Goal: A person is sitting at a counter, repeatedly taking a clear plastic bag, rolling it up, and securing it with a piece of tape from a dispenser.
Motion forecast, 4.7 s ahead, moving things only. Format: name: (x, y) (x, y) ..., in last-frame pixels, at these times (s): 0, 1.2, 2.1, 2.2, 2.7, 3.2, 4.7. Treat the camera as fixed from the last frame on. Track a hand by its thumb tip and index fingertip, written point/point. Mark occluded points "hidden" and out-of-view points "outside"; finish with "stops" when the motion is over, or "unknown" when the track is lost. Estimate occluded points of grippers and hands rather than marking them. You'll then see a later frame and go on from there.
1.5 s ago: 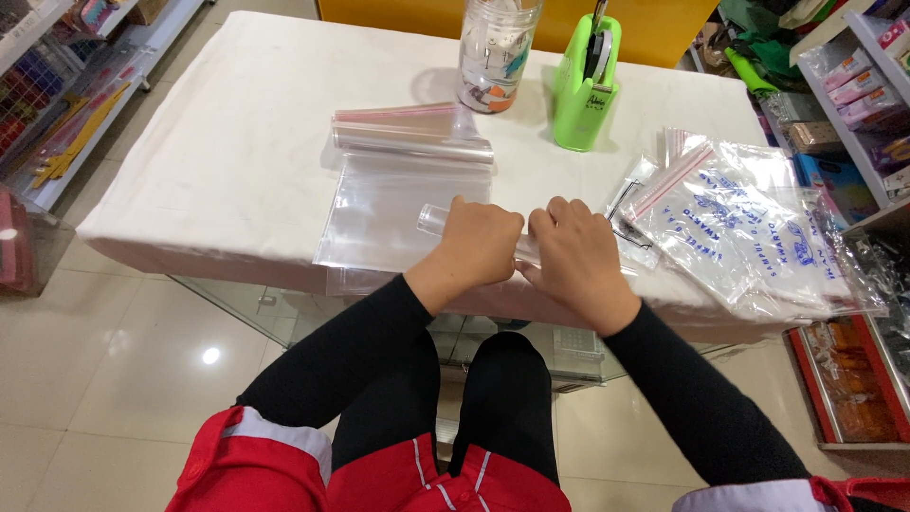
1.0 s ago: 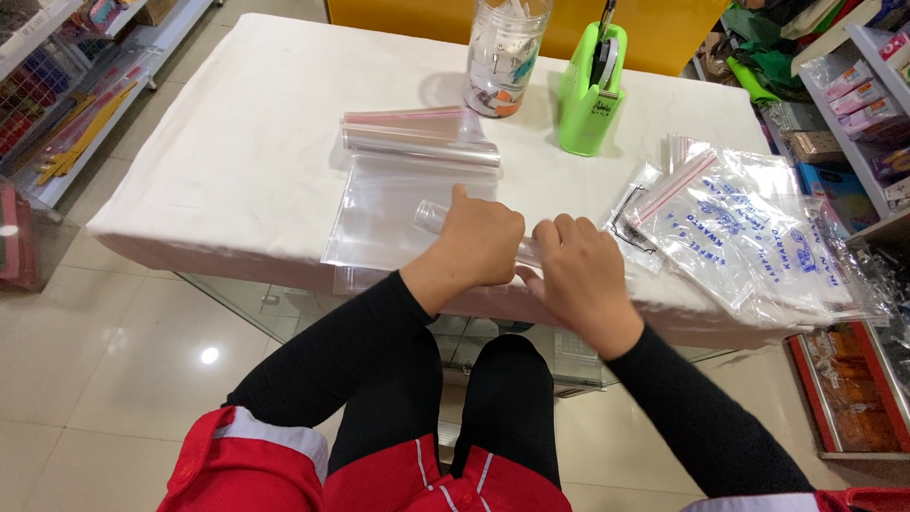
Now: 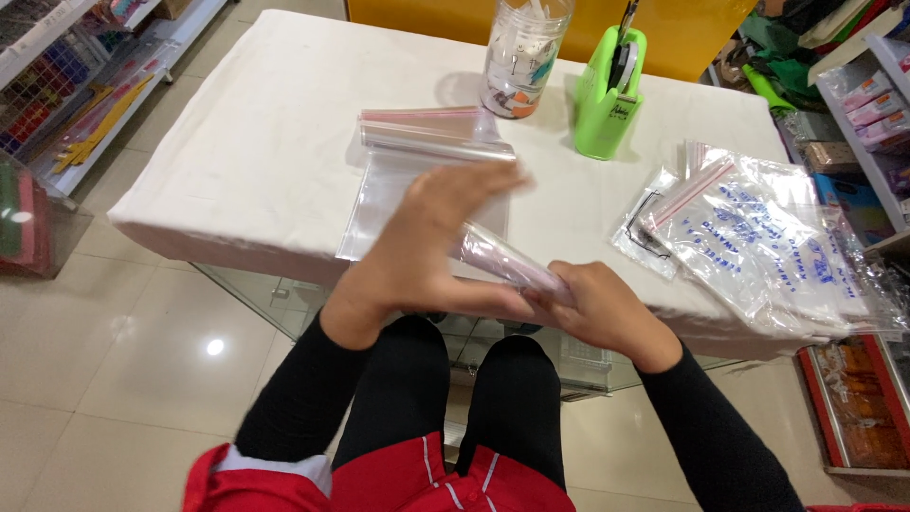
rolled clear plastic bag: (509, 263) (462, 283) (446, 266) (452, 274) (467, 353) (477, 437) (451, 265)
left hand: (523, 311)/(531, 185) (427, 199)/(449, 211) (412, 204)/(429, 215) (423, 209)/(442, 217) (508, 324)/(492, 346) (507, 445)/(505, 460) (409, 200)/(429, 220)
right hand: (536, 300)/(551, 300) (463, 340)/(464, 345) (466, 342)/(468, 306) (456, 330)/(465, 337) (575, 333)/(543, 210) (504, 450)/(431, 406) (497, 349)/(526, 324)

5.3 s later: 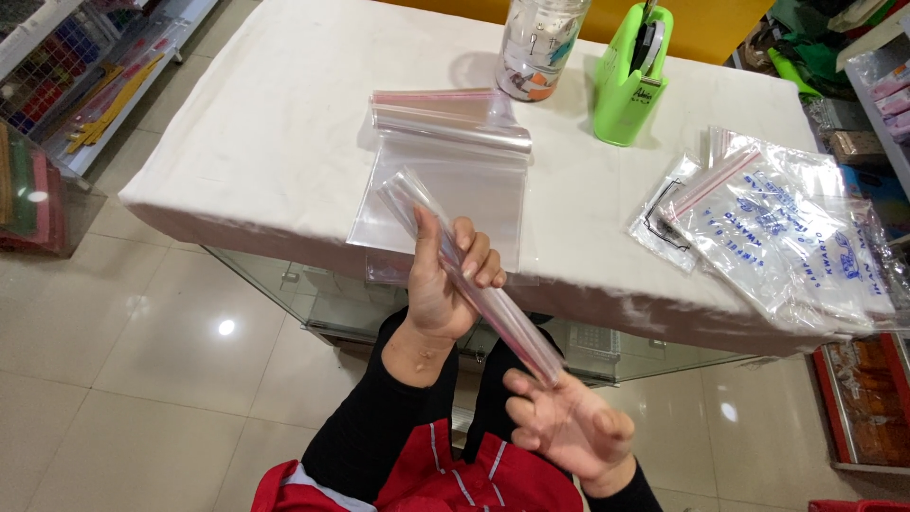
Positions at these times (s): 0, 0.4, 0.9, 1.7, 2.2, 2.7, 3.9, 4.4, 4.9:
rolled clear plastic bag: (472, 277) (467, 271) (471, 283) (491, 267) (452, 232) (476, 237) (484, 241) stops
left hand: (417, 210)/(462, 253) (423, 204)/(460, 245) (404, 209)/(443, 266) (443, 218)/(505, 196) (434, 201)/(456, 191) (463, 202)/(487, 200) (464, 198)/(492, 219) (452, 201)/(487, 213) (460, 206)/(480, 241)
right hand: (600, 421)/(526, 363) (531, 361)/(528, 340) (564, 468)/(527, 361) (513, 346)/(524, 302) (517, 400)/(543, 363) (499, 361)/(529, 332) (517, 379)/(538, 347) (510, 410)/(536, 356) (573, 484)/(529, 349)

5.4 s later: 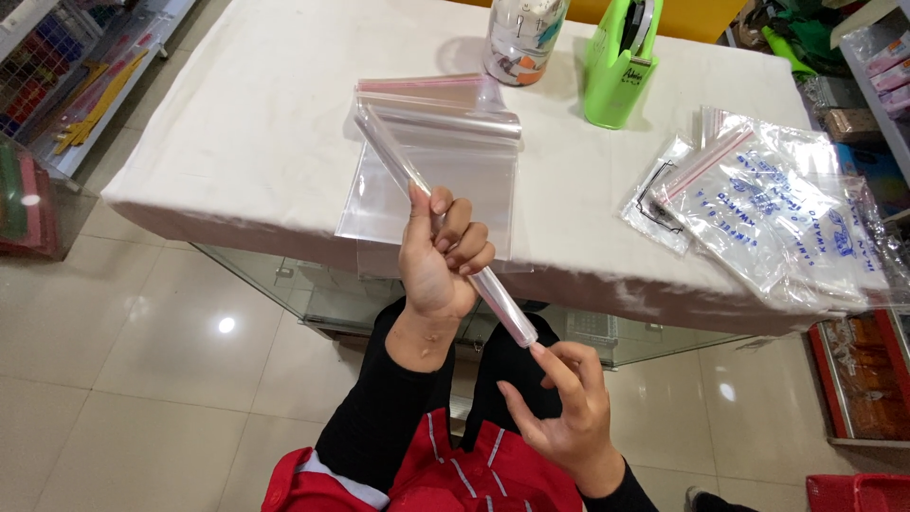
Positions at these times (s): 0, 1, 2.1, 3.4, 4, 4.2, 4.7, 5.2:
rolled clear plastic bag: (445, 226) (454, 228) (452, 228) (449, 234) (445, 237) (457, 241) (439, 225) (478, 247)
left hand: (412, 187)/(439, 216) (428, 195)/(449, 229) (403, 186)/(447, 216) (396, 189)/(432, 225) (395, 195)/(434, 232) (408, 203)/(448, 239) (404, 205)/(445, 244) (475, 255)/(475, 293)
right hand: (504, 383)/(536, 348) (610, 424)/(519, 343) (509, 354)/(528, 327) (512, 370)/(546, 344) (543, 348)/(529, 329) (492, 352)/(539, 331) (505, 375)/(525, 321) (606, 338)/(626, 298)

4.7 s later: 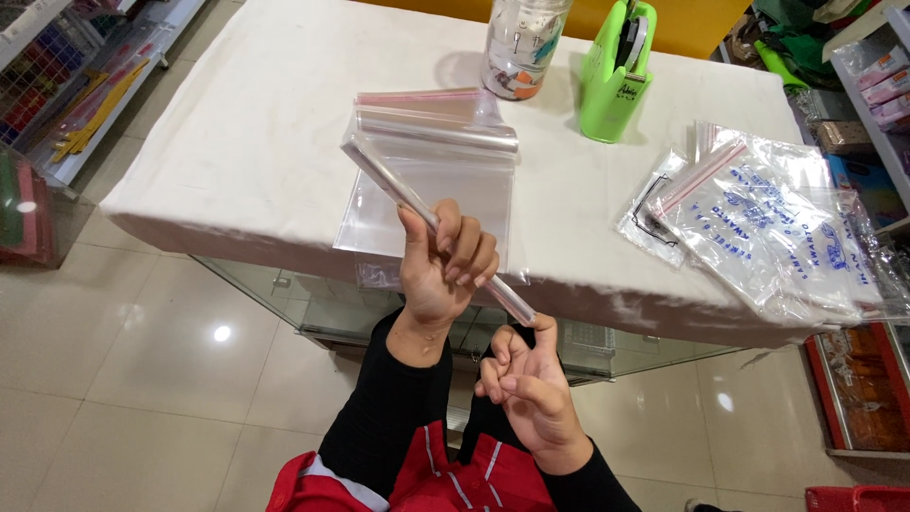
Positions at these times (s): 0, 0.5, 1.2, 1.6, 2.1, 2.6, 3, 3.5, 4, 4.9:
rolled clear plastic bag: (439, 232) (478, 254) (399, 238) (387, 217) (390, 217) (390, 223) (391, 225) (398, 229) (470, 266) (524, 264)
clear plastic jar: (523, 41) (523, 41) (523, 41) (505, 9) (510, 11) (569, 105) (581, 133) (591, 125) stops
small white paper strip: hidden hidden hidden hidden hidden hidden hidden (658, 57) (500, 229) (539, 242)
left hand: (406, 212)/(445, 251) (475, 262)/(474, 299) (382, 203)/(402, 237) (372, 183)/(393, 215) (378, 181)/(396, 214) (370, 186)/(396, 215) (372, 189)/(395, 220) (381, 193)/(404, 224) (455, 242)/(483, 261) (510, 280)/(529, 250)
right hand: (503, 381)/(523, 327) (603, 345)/(623, 305) (572, 158)/(604, 102) (525, 63)/outside (523, 24)/(528, 1) (597, 99)/(598, 79) (578, 130)/(597, 106) (676, 50)/(682, 27) (529, 251)/(519, 226) (528, 253)/(533, 244)

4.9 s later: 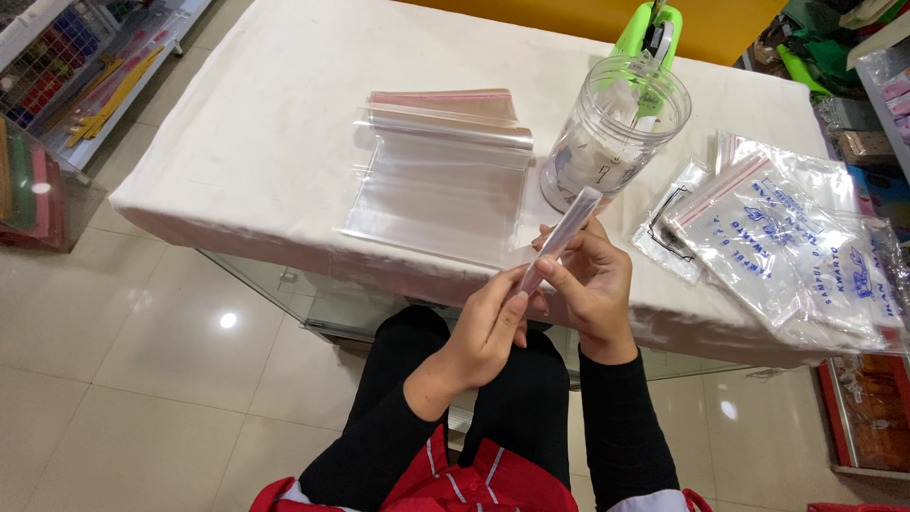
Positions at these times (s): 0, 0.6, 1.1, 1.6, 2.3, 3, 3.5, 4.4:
rolled clear plastic bag: (532, 277) (509, 274) (516, 274) (532, 270) (522, 263) (533, 294) (542, 311) (520, 262)
small white paper strip: (549, 256) (536, 319) (509, 281) (537, 279) (526, 272) (527, 301) (529, 325) (518, 266)
left hand: (517, 294)/(538, 263) (500, 281)/(510, 267) (509, 288)/(497, 276) (524, 291)/(506, 261) (515, 282)/(511, 260) (515, 308)/(516, 298) (520, 319)/(523, 317) (520, 269)/(522, 260)
right hand: (537, 267)/(542, 257) (547, 308)/(586, 323) (512, 275)/(544, 294) (529, 266)/(558, 249) (539, 282)/(552, 270) (534, 315)/(545, 292) (529, 325)/(527, 307) (516, 269)/(535, 251)

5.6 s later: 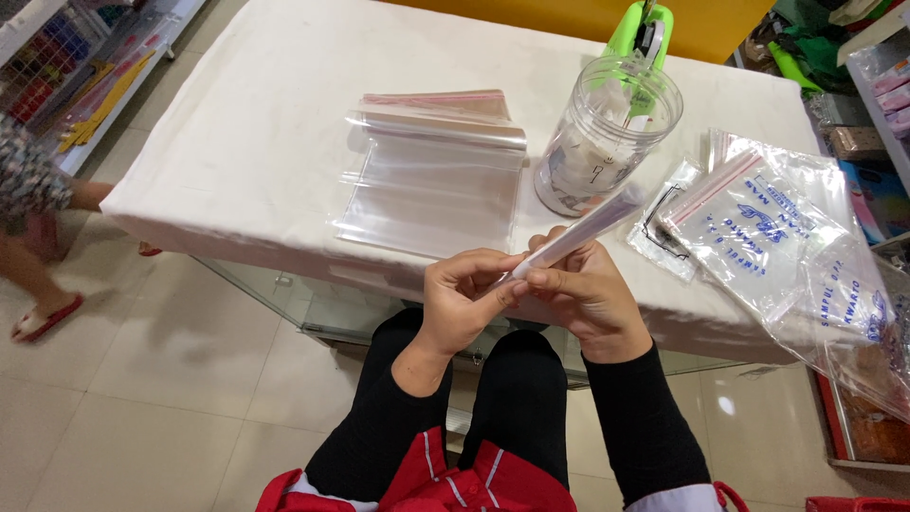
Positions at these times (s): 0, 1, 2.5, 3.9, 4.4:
rolled clear plastic bag: (540, 259) (464, 243) (466, 249) (480, 252) (475, 255)
clear plastic jar: (604, 139) (582, 83) stops
green tape dispenser: (641, 38) (641, 38) (622, 67) (620, 101) (615, 108)
small white paper strip: (522, 270) (450, 261) (448, 265) (462, 268) (457, 272)
left hand: (531, 288)/(522, 257) (456, 274)/(446, 251) (455, 279)/(445, 256) (465, 280)/(458, 258) (460, 285)/(453, 262)
right hand: (517, 283)/(538, 268) (589, 112)/(689, 75) (621, 107)/(664, 92) (671, 93)/(667, 115) (672, 120)/(683, 125)

